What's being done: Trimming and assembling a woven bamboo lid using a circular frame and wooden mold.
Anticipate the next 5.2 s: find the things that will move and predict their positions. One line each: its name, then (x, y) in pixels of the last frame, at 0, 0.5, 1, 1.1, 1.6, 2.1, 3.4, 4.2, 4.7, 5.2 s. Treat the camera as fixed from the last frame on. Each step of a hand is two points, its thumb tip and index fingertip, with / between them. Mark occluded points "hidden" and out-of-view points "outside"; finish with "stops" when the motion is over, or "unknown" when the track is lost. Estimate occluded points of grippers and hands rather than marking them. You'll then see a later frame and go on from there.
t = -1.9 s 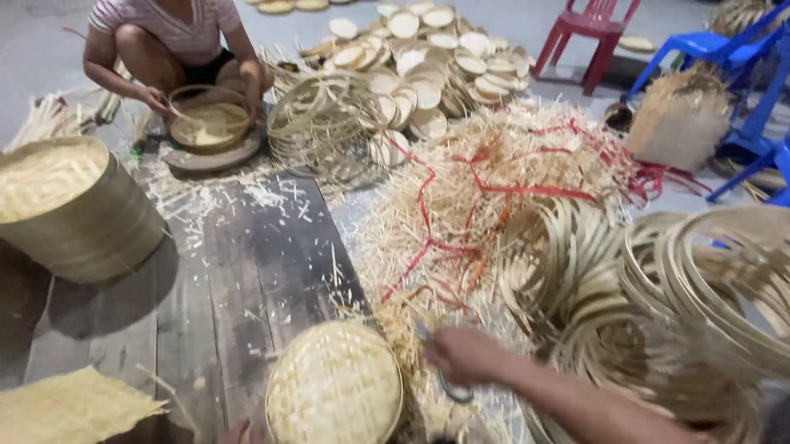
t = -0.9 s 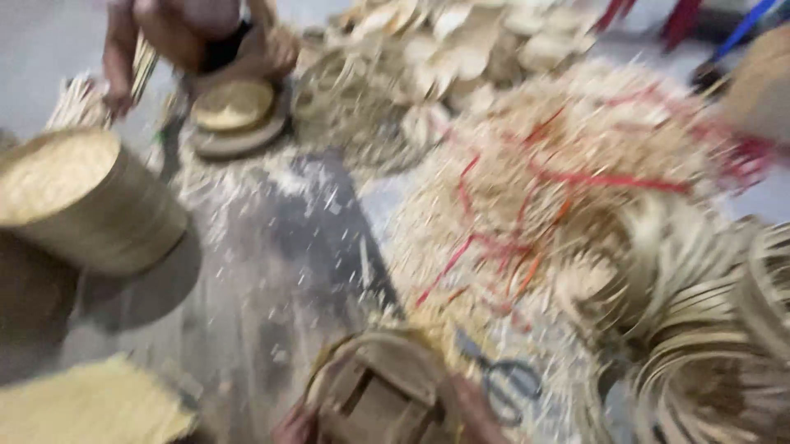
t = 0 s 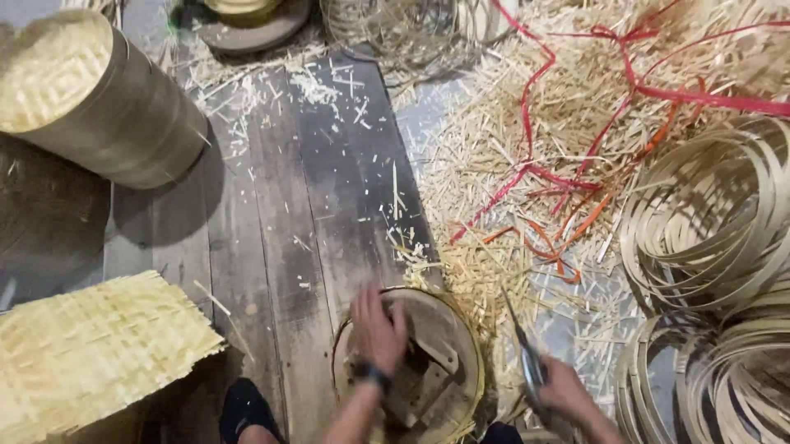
metal scissors: (528, 358) (506, 385) (500, 358) (487, 333) (466, 330) (456, 317) (471, 322) (479, 329) (473, 327) (476, 321)
round woven bamboo lid: (409, 366) (406, 363) (396, 363) (397, 355) (398, 369) (397, 368) (389, 362) (386, 360) (386, 365) (380, 369)
round wooden mold: (410, 366) (406, 362) (396, 361) (397, 354) (398, 367) (397, 365) (388, 362) (386, 360) (386, 365) (380, 369)
left hand: (405, 297)/(375, 275) (447, 342)/(387, 309) (447, 352)/(385, 310) (448, 353)/(387, 308) (450, 372)/(398, 311) (438, 400)/(412, 321) (440, 380)/(403, 334) (420, 410)/(404, 348) (402, 424)/(410, 366) (418, 371)/(382, 327)
right hand: (523, 379)/(536, 373) (506, 382)/(522, 369) (503, 350)/(511, 334) (491, 342)/(510, 325) (474, 329)/(491, 308) (470, 326)/(483, 304) (478, 329)/(491, 310) (482, 335)/(495, 327) (481, 332)/(491, 314) (477, 327)/(497, 309)

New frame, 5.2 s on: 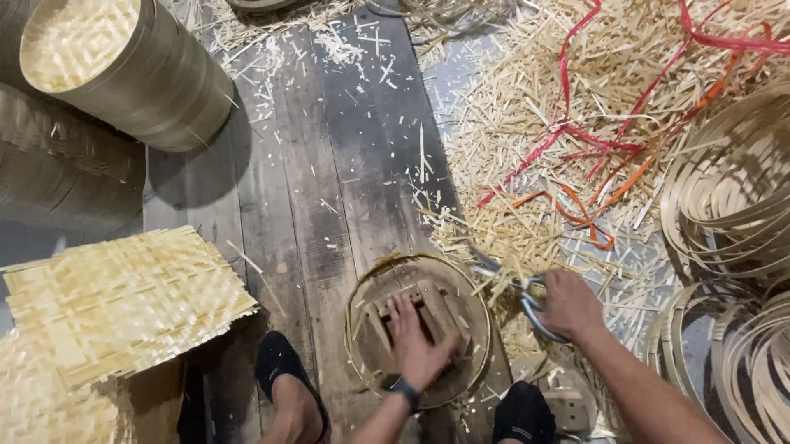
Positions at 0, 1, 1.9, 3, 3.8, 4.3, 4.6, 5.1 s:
metal scissors: (518, 287) (511, 289) (510, 293) (549, 278) (554, 286) stops
round woven bamboo lid: (417, 331) (420, 331) (421, 328) (433, 338) (433, 326) (430, 324) (420, 331) (419, 340)
round wooden mold: (417, 331) (418, 328) (417, 328) (422, 342) (419, 340) (430, 322) (425, 324) (432, 312)
left hand: (454, 335)/(419, 291) (450, 368)/(439, 296) (464, 338)/(418, 301) (445, 316)/(429, 315) (394, 268)/(385, 277) (369, 319)/(367, 319) (397, 382)/(392, 381) (396, 362)/(382, 347)
right hand: (518, 296)/(539, 280) (515, 300)/(528, 283) (515, 305)/(531, 297) (548, 307)/(573, 292) (486, 351)/(493, 350) (509, 331)/(513, 317) (492, 351)/(496, 352) (434, 358)/(438, 311)

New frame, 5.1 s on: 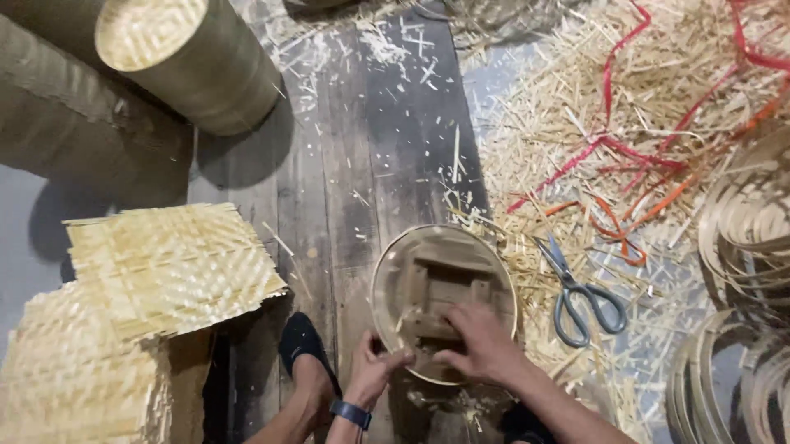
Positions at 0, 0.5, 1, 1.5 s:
round woven bamboo lid: (443, 303) (401, 358) (351, 108) (351, 108)
round wooden mold: (446, 303) (487, 327) (471, 340) (486, 321)
square woven bamboo mat: (173, 268) (173, 268) (173, 268) (246, 200)
left hand: (407, 351)/(394, 337) (384, 393)/(383, 383) (258, 304)/(258, 331) (285, 300)/(278, 284)
right hand: (445, 347)/(452, 303) (513, 345)/(502, 312) (526, 328)/(505, 319) (558, 316)/(539, 321)

